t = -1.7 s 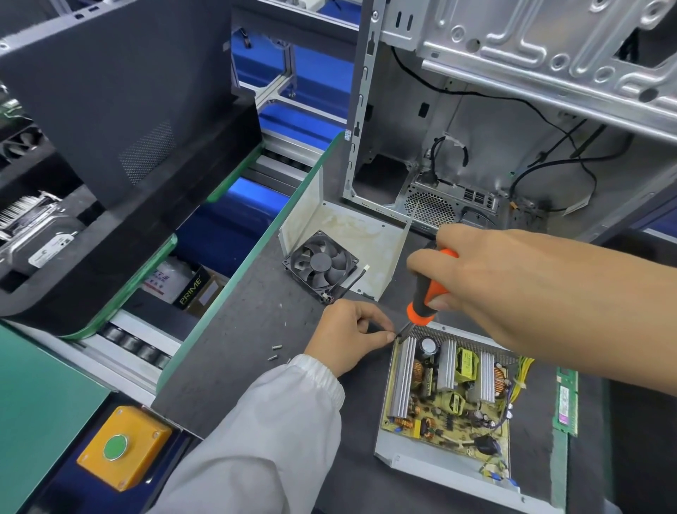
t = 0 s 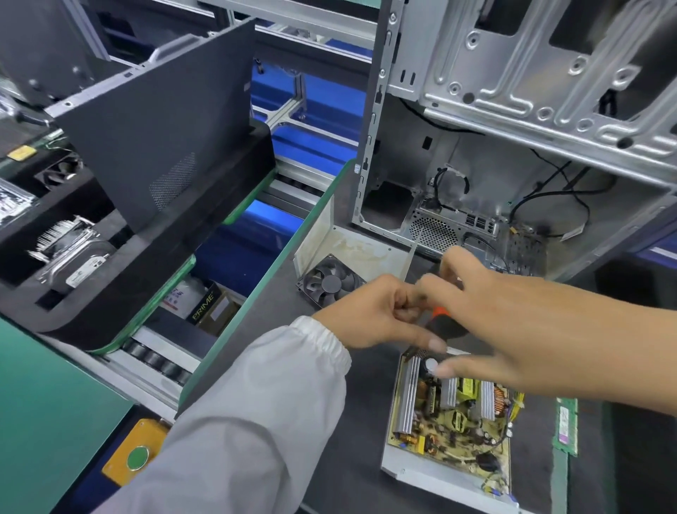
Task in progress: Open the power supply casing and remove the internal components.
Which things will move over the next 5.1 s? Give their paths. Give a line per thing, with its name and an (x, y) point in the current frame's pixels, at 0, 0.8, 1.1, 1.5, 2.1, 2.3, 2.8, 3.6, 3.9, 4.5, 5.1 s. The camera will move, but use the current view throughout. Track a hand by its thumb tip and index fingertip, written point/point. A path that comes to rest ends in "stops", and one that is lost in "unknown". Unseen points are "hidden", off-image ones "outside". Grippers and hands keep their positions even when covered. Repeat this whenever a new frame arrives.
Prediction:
orange and black screwdriver: (442, 321) (452, 319) (456, 318) (457, 314) (442, 307) (455, 305) (457, 306) (442, 308) (448, 324) (450, 325) (454, 303)
left hand: (437, 345)/(422, 326) (448, 356)/(462, 334) (449, 349)/(436, 323) (458, 350)/(447, 327) (450, 336)/(451, 307) (447, 331)/(433, 318) (457, 341)/(430, 313) (448, 348)/(438, 324) (441, 337)/(453, 325) (447, 351)/(455, 337) (454, 352)/(462, 318)
right hand: (417, 359)/(434, 326) (420, 317)/(427, 285) (424, 351)/(435, 282) (433, 350)/(443, 288) (429, 303)/(423, 273) (447, 323)/(445, 280) (429, 324)/(450, 278) (423, 327)/(435, 283) (455, 317)/(421, 290) (446, 347)/(429, 307) (427, 313)/(458, 283)

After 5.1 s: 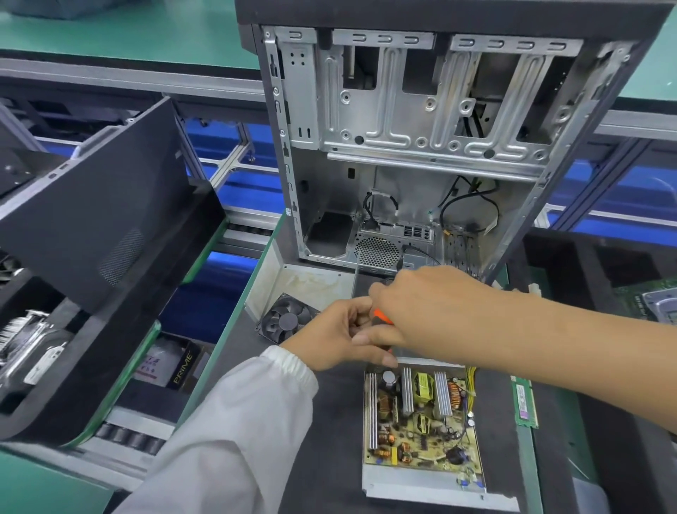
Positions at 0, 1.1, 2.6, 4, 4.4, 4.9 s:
orange and black screwdriver: (382, 319) (358, 346) (374, 338) (672, 502) (537, 409) (568, 403)
open power supply casing with circuit board: (422, 428) (422, 428) (422, 428) (422, 427) (423, 426) (437, 427)
left hand: (394, 362)/(395, 330) (387, 364)/(367, 355) (216, 378)/(238, 375) (393, 386)/(372, 363) (379, 385)/(370, 360) (382, 374)/(387, 353)
right hand: (353, 336)/(381, 301) (393, 344)/(359, 337) (447, 329)/(433, 316) (632, 482)/(619, 471) (496, 408)/(484, 377) (489, 388)/(472, 372)

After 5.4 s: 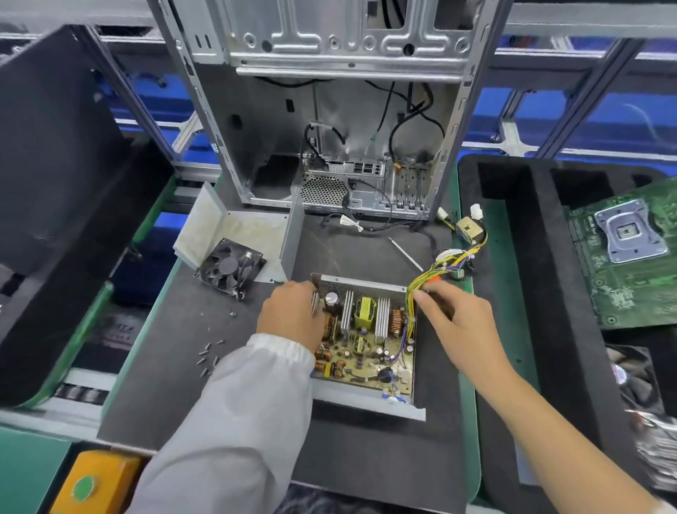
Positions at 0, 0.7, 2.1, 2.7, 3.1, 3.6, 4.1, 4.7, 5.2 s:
open power supply casing with circuit board: (362, 344) (358, 345) (355, 328) (338, 335) (336, 337) (334, 335) (337, 329) (337, 339) (345, 340)
left hand: (313, 298)/(310, 298) (313, 301)/(310, 288) (318, 258)/(330, 259) (287, 283)/(301, 286) (287, 276)/(300, 278) (288, 268)/(297, 274) (288, 260)/(296, 270) (290, 269)/(298, 277) (321, 255)/(324, 271)
right hand: (414, 294)/(412, 301) (409, 312)/(414, 330) (406, 373)/(386, 367) (388, 384)/(383, 361) (388, 382)/(393, 376) (384, 374)/(399, 369) (386, 371)/(398, 367) (383, 375)/(401, 367) (387, 396)/(394, 391)

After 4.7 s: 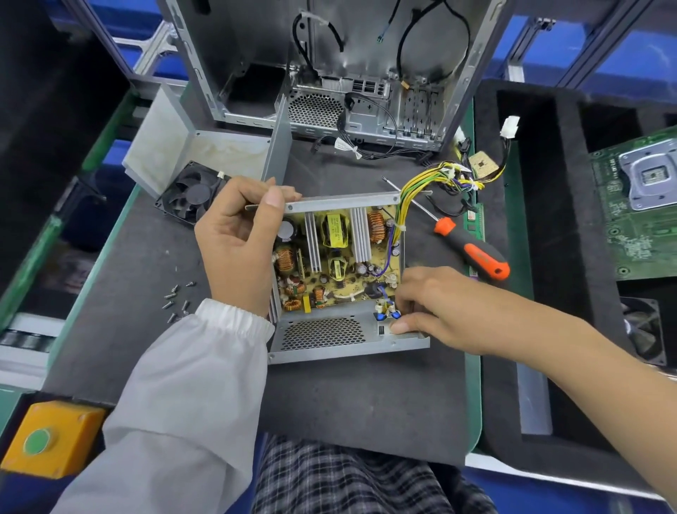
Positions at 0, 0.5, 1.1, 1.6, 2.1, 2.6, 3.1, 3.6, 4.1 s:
open power supply casing with circuit board: (338, 274) (347, 278) (352, 278) (348, 280) stops
left hand: (275, 189)/(285, 201) (315, 176)/(318, 198) (376, 333)/(364, 332) (377, 339)/(355, 345) (378, 342)/(357, 339) (380, 342)/(356, 342) (379, 344)/(358, 337) (382, 344)/(356, 338) (382, 346)/(361, 340)
right hand: (384, 322)/(403, 315) (388, 346)/(395, 341) (383, 344)/(388, 352) (379, 344)/(398, 348) (377, 344)/(407, 341) (376, 343)/(413, 344) (375, 346)/(409, 346) (375, 346)/(399, 352) (376, 343)/(392, 349)

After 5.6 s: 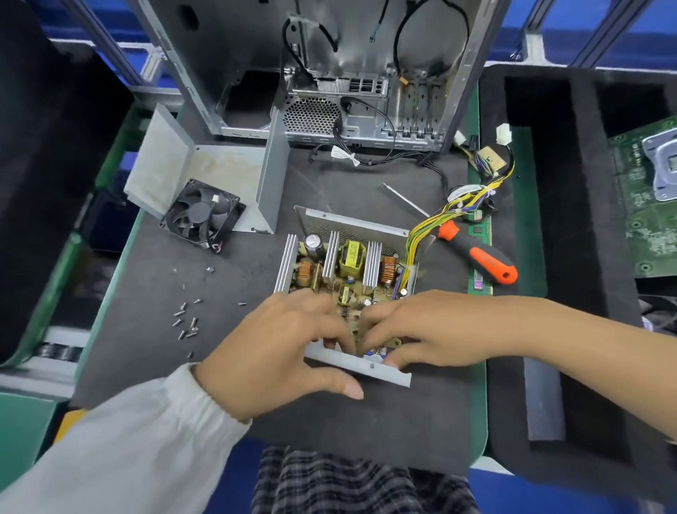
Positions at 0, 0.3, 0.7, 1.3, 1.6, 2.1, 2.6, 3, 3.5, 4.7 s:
open power supply casing with circuit board: (347, 293) (337, 286) (319, 291) (321, 289) (318, 292) (314, 288) (316, 286) (320, 287) (324, 288) (309, 285)
left hand: (369, 390)/(348, 361) (305, 355)/(299, 340) (264, 342)/(252, 344) (303, 364)/(298, 363) (306, 369)/(302, 371) (306, 370)/(313, 367) (304, 374)/(313, 371) (304, 363)/(307, 364) (304, 361)/(310, 358) (286, 336)/(239, 295)
right hand: (378, 361)/(353, 355) (329, 361)/(310, 347) (307, 344)/(304, 360) (325, 360)/(304, 350) (308, 347)/(306, 351) (309, 355)/(298, 364) (304, 354)/(300, 361) (314, 373)/(290, 347) (314, 368)/(298, 343) (451, 303)/(430, 250)

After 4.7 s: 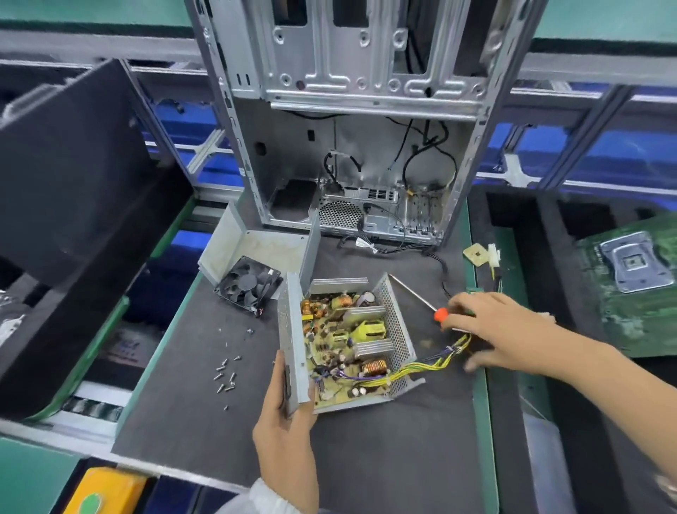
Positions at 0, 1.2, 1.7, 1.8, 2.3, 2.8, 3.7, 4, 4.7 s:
open power supply casing with circuit board: (344, 343) (387, 296) (399, 327) (398, 328) (402, 335) (401, 323) (396, 324) (395, 325) (401, 330)
left hand: (325, 384)/(287, 350) (340, 245)/(338, 238) (359, 271)/(365, 276) (357, 271)/(365, 280) (362, 271)/(368, 277) (364, 263)/(372, 272) (359, 263)/(368, 270) (358, 265)/(364, 276) (361, 270)/(367, 276)
right hand: (456, 370)/(436, 323) (354, 249)/(372, 187) (373, 274)/(380, 279) (369, 298)/(368, 312) (370, 273)/(368, 278) (373, 269)/(369, 273) (370, 267)/(368, 268) (367, 268)/(368, 269) (374, 278)/(374, 283)

